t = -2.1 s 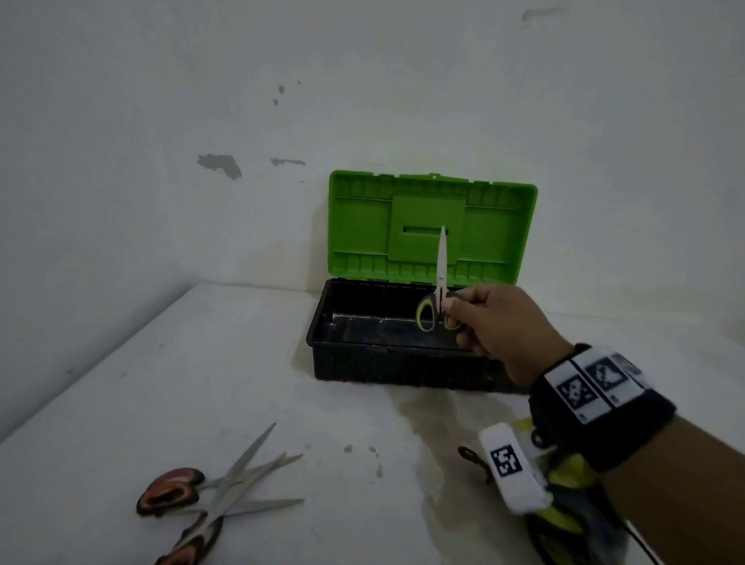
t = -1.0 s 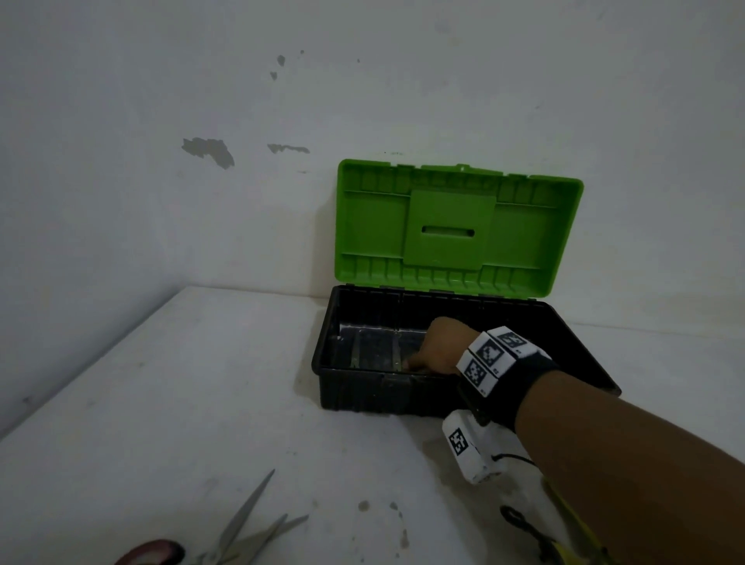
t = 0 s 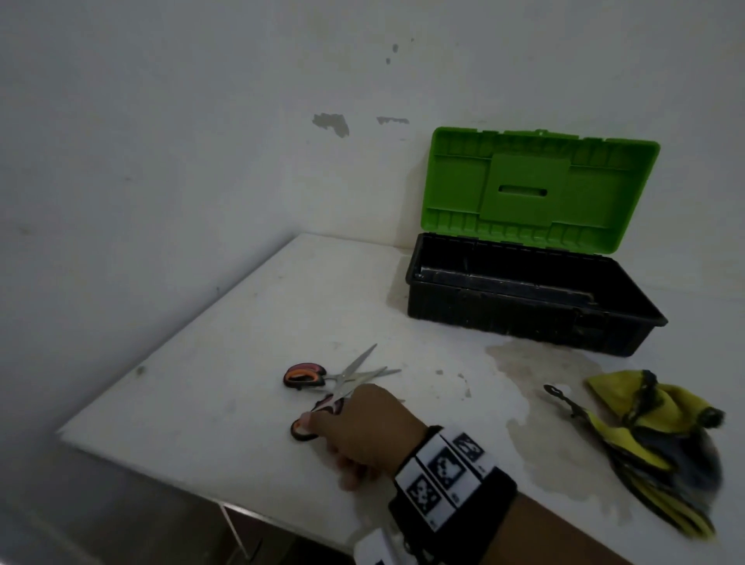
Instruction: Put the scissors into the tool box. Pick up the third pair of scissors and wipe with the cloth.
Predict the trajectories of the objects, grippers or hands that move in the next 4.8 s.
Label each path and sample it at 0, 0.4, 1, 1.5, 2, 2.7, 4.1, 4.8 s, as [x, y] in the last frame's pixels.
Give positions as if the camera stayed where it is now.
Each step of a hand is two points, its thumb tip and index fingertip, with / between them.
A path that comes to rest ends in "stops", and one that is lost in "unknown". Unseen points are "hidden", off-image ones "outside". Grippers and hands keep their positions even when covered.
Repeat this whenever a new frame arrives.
scissors with orange and black handles: hidden hidden hidden [598, 405] [585, 377] [566, 361] [567, 374] [574, 373]
yellow and grey cloth: [652, 443] [652, 443] [652, 443] [652, 443] [648, 441] [645, 428] [605, 408] [616, 402]

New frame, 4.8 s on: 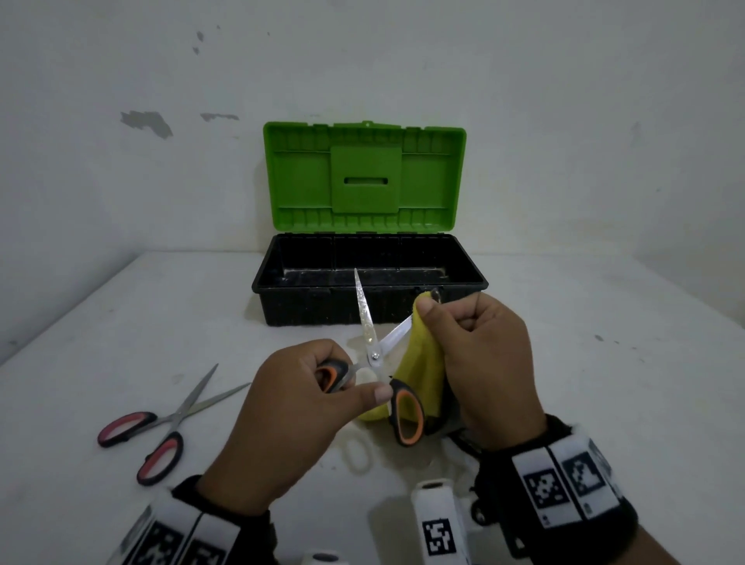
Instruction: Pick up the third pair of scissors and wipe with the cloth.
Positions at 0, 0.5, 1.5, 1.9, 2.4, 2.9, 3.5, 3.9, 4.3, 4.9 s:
scissors with orange and black handles: [375, 358] [361, 355] [359, 359] [358, 361] [355, 362] [350, 352] [359, 360] [361, 366] [363, 366] [367, 370]
yellow and grey cloth: [424, 373] [436, 374] [405, 386] [412, 382] [404, 387] [419, 383] [405, 398] [417, 377] [422, 375] [426, 380]
left hand: [392, 390]/[347, 397] [380, 382]/[335, 392] [366, 400]/[336, 391] [360, 399]/[333, 393] [363, 407]/[334, 401] [369, 388]/[331, 395] [376, 398]/[344, 404] [374, 402]/[341, 408] [376, 408]/[346, 412] [393, 415]/[341, 407]
right hand: [423, 296]/[439, 324] [437, 290]/[451, 316] [396, 311]/[407, 335] [413, 300]/[424, 328] [398, 309]/[412, 332] [401, 325]/[420, 339] [379, 339]/[397, 350] [401, 316]/[419, 336] [414, 303]/[431, 327] [424, 304]/[438, 326]

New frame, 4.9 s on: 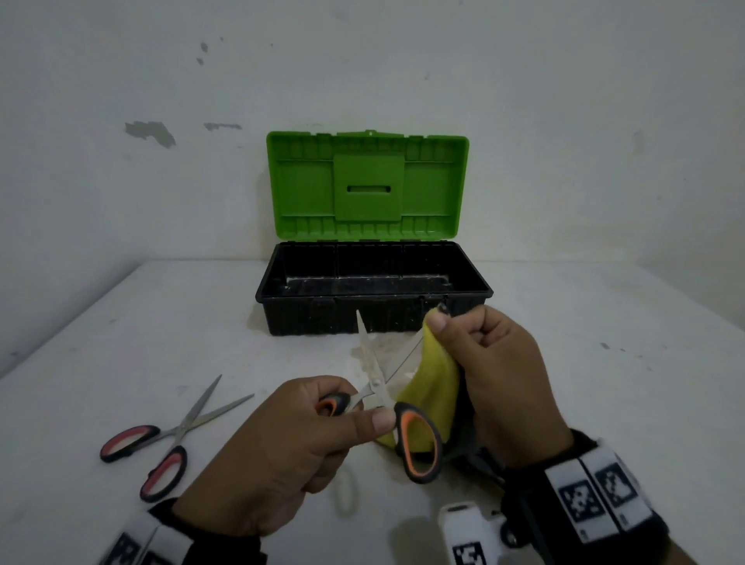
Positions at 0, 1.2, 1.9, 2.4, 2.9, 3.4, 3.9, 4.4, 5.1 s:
scissors with orange and black handles: [376, 384] [357, 328] [353, 362] [354, 365] [360, 366] [359, 366] [362, 368] [361, 368] [354, 369]
yellow and grey cloth: [435, 394] [375, 437] [471, 417] [407, 440] [409, 436] [413, 431] [421, 423] [425, 421] [456, 402]
left hand: [404, 433]/[350, 422] [320, 312]/[354, 327] [315, 313]/[339, 349] [321, 317]/[340, 354] [326, 319]/[344, 355] [329, 317]/[342, 361] [328, 321]/[340, 367] [331, 321]/[339, 370] [325, 320]/[332, 368]
right hand: [432, 317]/[447, 338] [350, 387]/[367, 396] [461, 311]/[477, 325] [364, 346]/[382, 356] [377, 339]/[392, 361] [381, 337]/[397, 359] [403, 320]/[421, 351] [408, 317]/[428, 348] [480, 272]/[487, 303]

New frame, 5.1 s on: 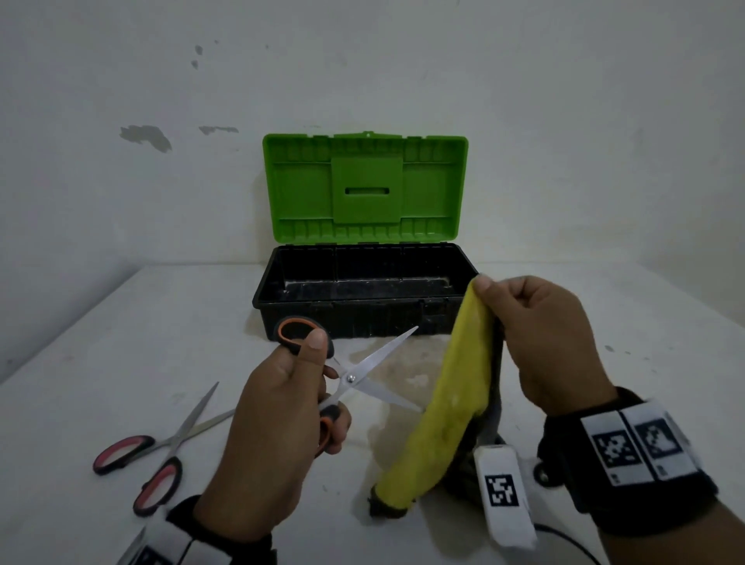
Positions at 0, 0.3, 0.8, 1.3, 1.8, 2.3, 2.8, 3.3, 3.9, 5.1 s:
yellow and grey cloth: [456, 410] [433, 407] [405, 435] [420, 420] [418, 417] [440, 406] [426, 432] [415, 442] [412, 425] [420, 411]
left hand: [319, 328]/[328, 377] [329, 331]/[331, 376] [345, 355]/[355, 381] [359, 367]/[358, 392] [359, 378]/[358, 398] [293, 322]/[320, 364] [318, 327]/[339, 366] [345, 335]/[357, 369] [350, 348]/[352, 389] [349, 365]/[343, 399]
right hand: [480, 276]/[487, 308] [410, 304]/[428, 318] [363, 337]/[383, 358] [393, 313]/[414, 341] [396, 310]/[416, 341] [434, 307]/[439, 322] [388, 366]/[400, 359] [370, 372]/[388, 376] [392, 350]/[407, 361] [412, 339]/[423, 352]

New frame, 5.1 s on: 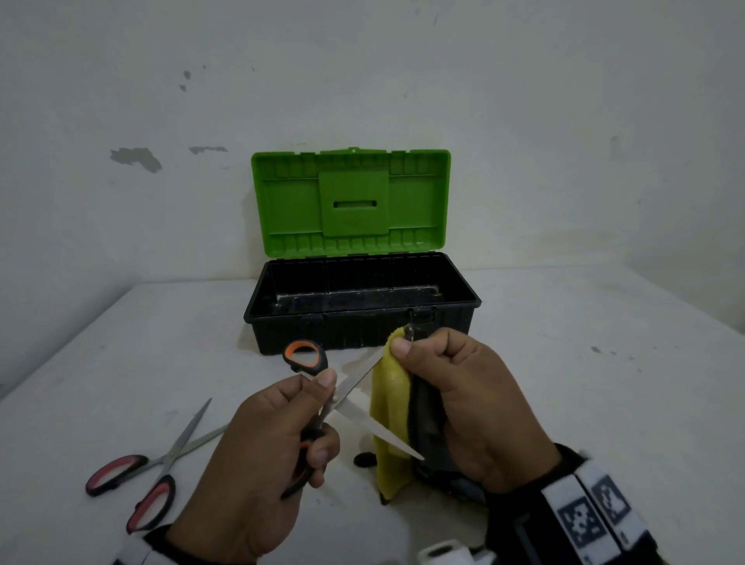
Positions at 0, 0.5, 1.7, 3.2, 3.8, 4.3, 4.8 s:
scissors with orange and black handles: [336, 398] [344, 395] [340, 370] [347, 385] [352, 387] [356, 391] [357, 397]
yellow and grey cloth: [405, 417] [408, 418] [416, 450] [380, 451] [384, 428] [395, 410] [399, 415]
left hand: [336, 375]/[331, 409] [341, 372]/[341, 402] [340, 383]/[341, 350] [389, 410]/[331, 411] [395, 428]/[324, 426] [398, 436]/[320, 431] [400, 446]/[326, 436]
right hand: [395, 347]/[407, 360] [400, 354]/[404, 362] [374, 359]/[371, 401] [359, 378]/[369, 394] [377, 359]/[392, 376] [396, 345]/[409, 364] [394, 353]/[404, 375]

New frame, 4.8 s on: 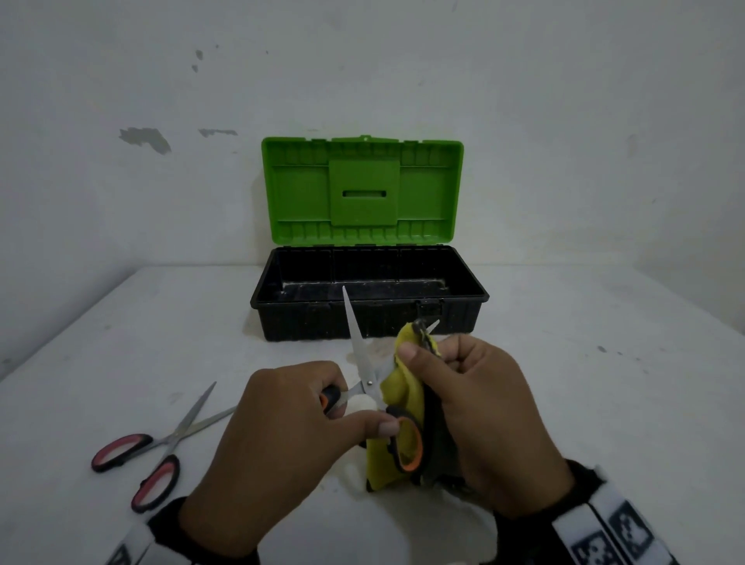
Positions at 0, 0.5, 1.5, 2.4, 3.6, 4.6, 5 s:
scissors with orange and black handles: [368, 386] [372, 386] [369, 376] [365, 374] [359, 380] [361, 401] [356, 400]
yellow and grey cloth: [409, 405] [423, 401] [412, 407] [415, 404] [429, 408] [412, 413] [403, 413]
left hand: [410, 436]/[335, 423] [414, 437]/[334, 428] [398, 421]/[346, 407] [386, 420]/[335, 410] [401, 420]/[323, 426] [398, 450]/[319, 444] [391, 445]/[316, 443]
right hand: [406, 344]/[415, 366] [424, 328]/[439, 359] [406, 331]/[415, 358] [412, 321]/[425, 350] [426, 342]/[438, 360] [402, 359]/[428, 377] [392, 363]/[416, 378]

